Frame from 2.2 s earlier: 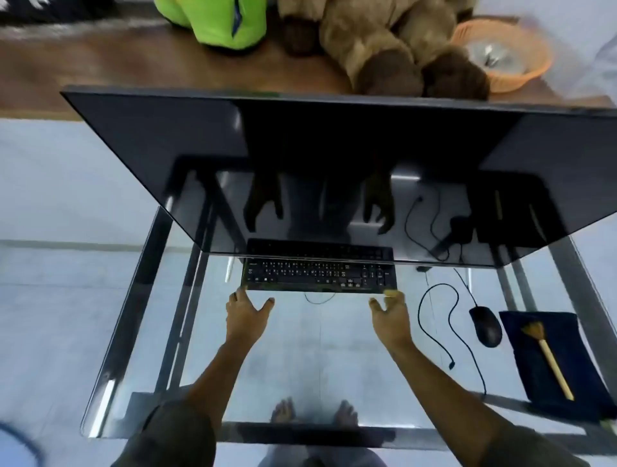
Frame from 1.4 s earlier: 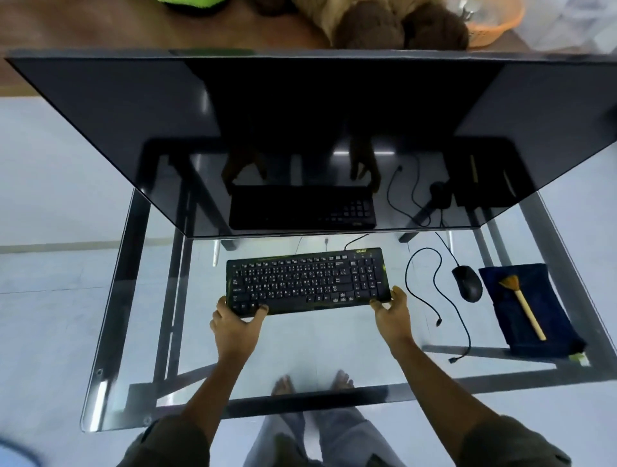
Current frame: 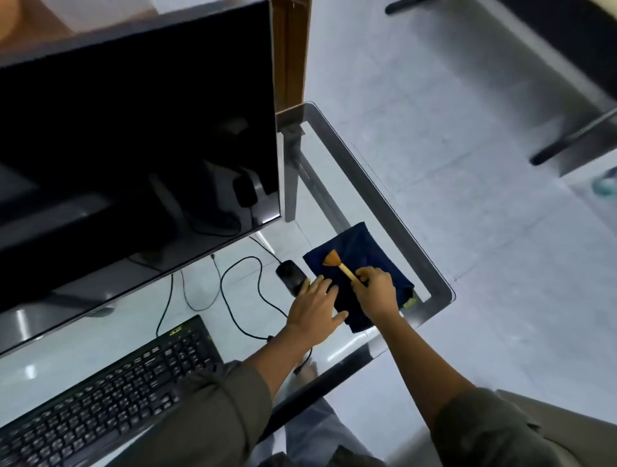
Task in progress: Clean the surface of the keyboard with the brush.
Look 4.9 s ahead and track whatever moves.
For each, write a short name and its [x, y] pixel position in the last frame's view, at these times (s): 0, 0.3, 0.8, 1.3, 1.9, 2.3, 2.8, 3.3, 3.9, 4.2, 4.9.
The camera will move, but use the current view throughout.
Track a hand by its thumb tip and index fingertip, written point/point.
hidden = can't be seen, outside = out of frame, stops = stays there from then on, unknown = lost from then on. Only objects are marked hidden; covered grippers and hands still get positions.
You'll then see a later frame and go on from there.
small wooden-handled brush: [347, 272] [352, 263] [220, 307] [29, 440] outside outside outside outside outside outside outside
left hand: [345, 311]/[334, 285] [342, 319]/[331, 289] [170, 366]/[148, 331] outside outside outside outside outside outside outside outside
right hand: [354, 282]/[357, 276] [356, 281]/[358, 266] [218, 315]/[210, 311] [22, 448]/[18, 446] outside outside outside outside outside outside outside

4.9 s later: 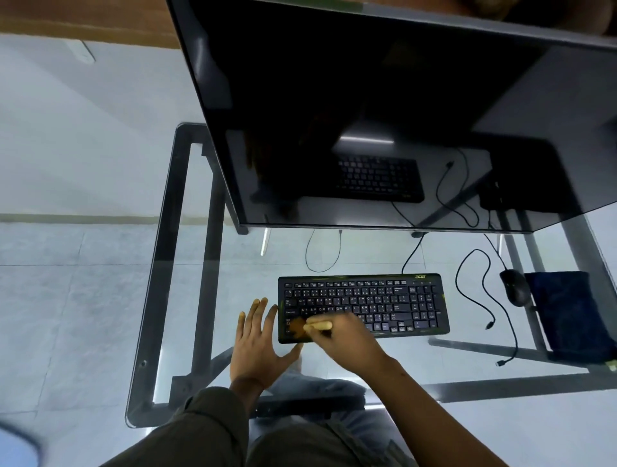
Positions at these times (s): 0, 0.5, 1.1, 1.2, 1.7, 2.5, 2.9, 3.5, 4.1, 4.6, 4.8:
small wooden-handled brush: [310, 326] [325, 315] [329, 327] [331, 322] [321, 317] [324, 292] [317, 289] [324, 302] [339, 295] [343, 299] [351, 295]
right hand: [313, 325]/[312, 322] [325, 320]/[322, 309] [327, 327]/[325, 320] [328, 326]/[327, 322] [319, 315]/[318, 310] [318, 298]/[318, 291] [314, 296]/[312, 285] [325, 305]/[322, 294] [334, 303]/[332, 292] [339, 306]/[339, 296] [340, 305]/[340, 294]

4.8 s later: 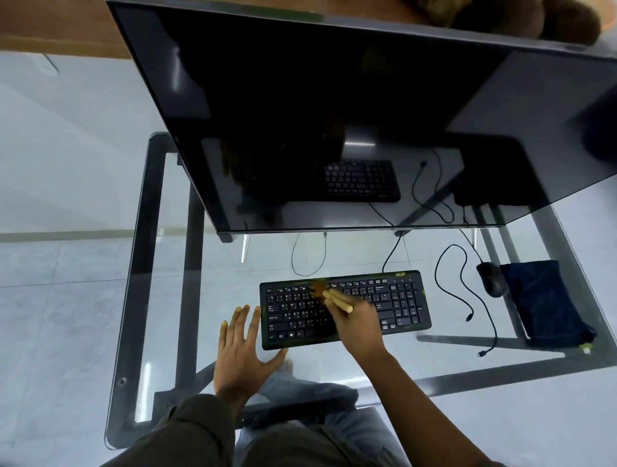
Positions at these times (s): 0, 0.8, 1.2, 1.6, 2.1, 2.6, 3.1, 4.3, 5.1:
small wooden-handled brush: [332, 297] [301, 301] [285, 292] [281, 303] [284, 324] [311, 322] [339, 319] [335, 303] [309, 303]
right hand: [321, 308]/[320, 297] [294, 313]/[293, 299] [279, 301]/[278, 287] [279, 310]/[277, 296] [282, 325]/[279, 320] [305, 326]/[302, 327] [339, 326]/[332, 320] [326, 311]/[325, 306] [308, 303]/[308, 297]

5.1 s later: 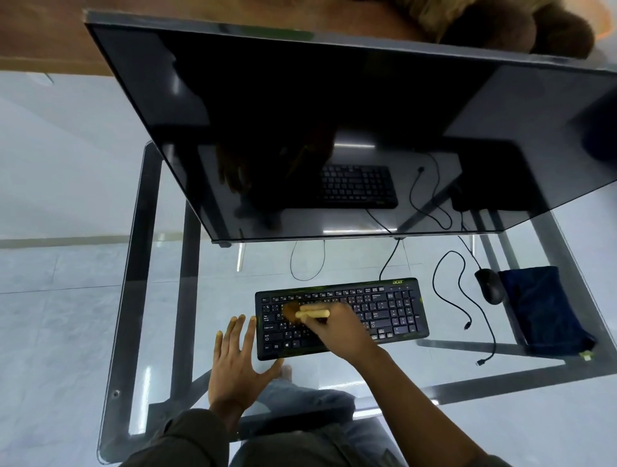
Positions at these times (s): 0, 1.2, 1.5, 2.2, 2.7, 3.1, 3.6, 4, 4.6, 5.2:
small wooden-handled brush: [305, 313] [340, 308] [341, 306] [343, 314] [340, 321] [346, 324] [335, 326] [345, 321] [367, 329] [357, 325]
right hand: [304, 313]/[304, 306] [339, 308]/[340, 303] [342, 305]/[342, 302] [339, 317]/[339, 312] [335, 325]/[335, 320] [341, 331]/[338, 327] [330, 325]/[330, 320] [338, 327]/[337, 321] [364, 330]/[365, 337] [353, 326]/[352, 322]

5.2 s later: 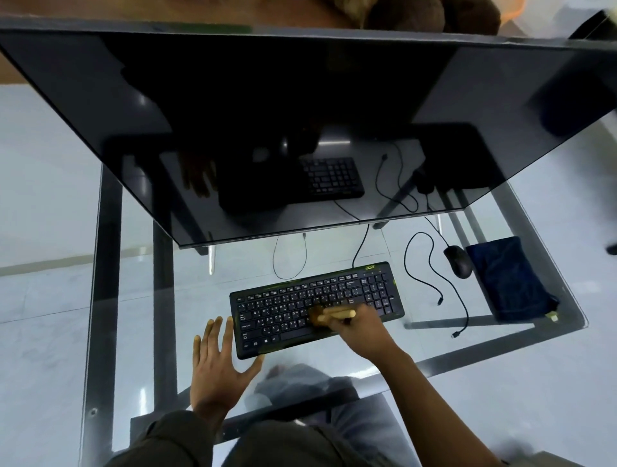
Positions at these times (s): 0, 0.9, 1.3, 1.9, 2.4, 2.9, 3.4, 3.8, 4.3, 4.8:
small wooden-handled brush: [331, 315] [323, 293] [316, 298] [333, 291] [330, 299] [330, 317] [347, 317] [347, 326] [373, 313] [375, 317]
right hand: [327, 316]/[327, 313] [317, 297]/[316, 295] [318, 294]/[317, 291] [328, 294]/[326, 293] [329, 301]/[326, 295] [335, 313]/[332, 307] [347, 321]/[340, 316] [349, 328]/[341, 325] [371, 313]/[365, 311] [377, 319]/[373, 319]

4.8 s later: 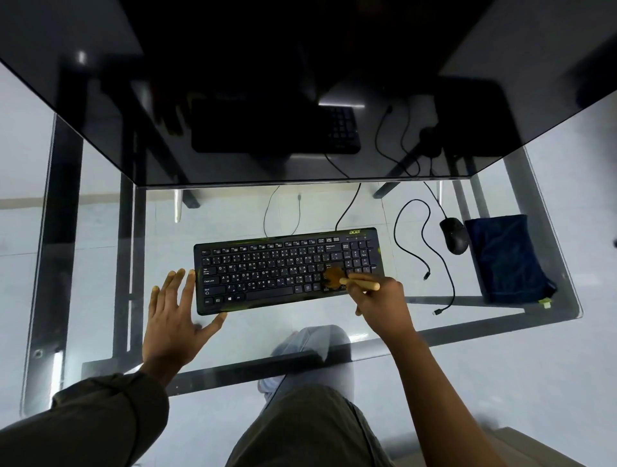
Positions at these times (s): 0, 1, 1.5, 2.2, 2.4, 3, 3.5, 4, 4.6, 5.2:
small wooden-handled brush: [350, 281] [340, 269] [336, 256] [308, 255] [312, 248] [278, 272] [293, 274] [340, 266] [373, 265] [367, 256]
left hand: [224, 315]/[191, 276] [224, 316]/[192, 276] [224, 315]/[192, 276] [223, 315]/[192, 276] [224, 315]/[193, 276] [220, 317]/[189, 277] [224, 315]/[192, 276] [246, 314]/[214, 262] [308, 302]/[296, 234] [308, 302]/[297, 233]
right hand: [351, 283]/[347, 283] [342, 263]/[336, 272] [337, 250]/[335, 252] [308, 253]/[304, 250] [307, 251]/[303, 249] [281, 273]/[277, 265] [297, 272]/[293, 266] [341, 266]/[338, 264] [373, 267]/[368, 267] [366, 257]/[361, 258]

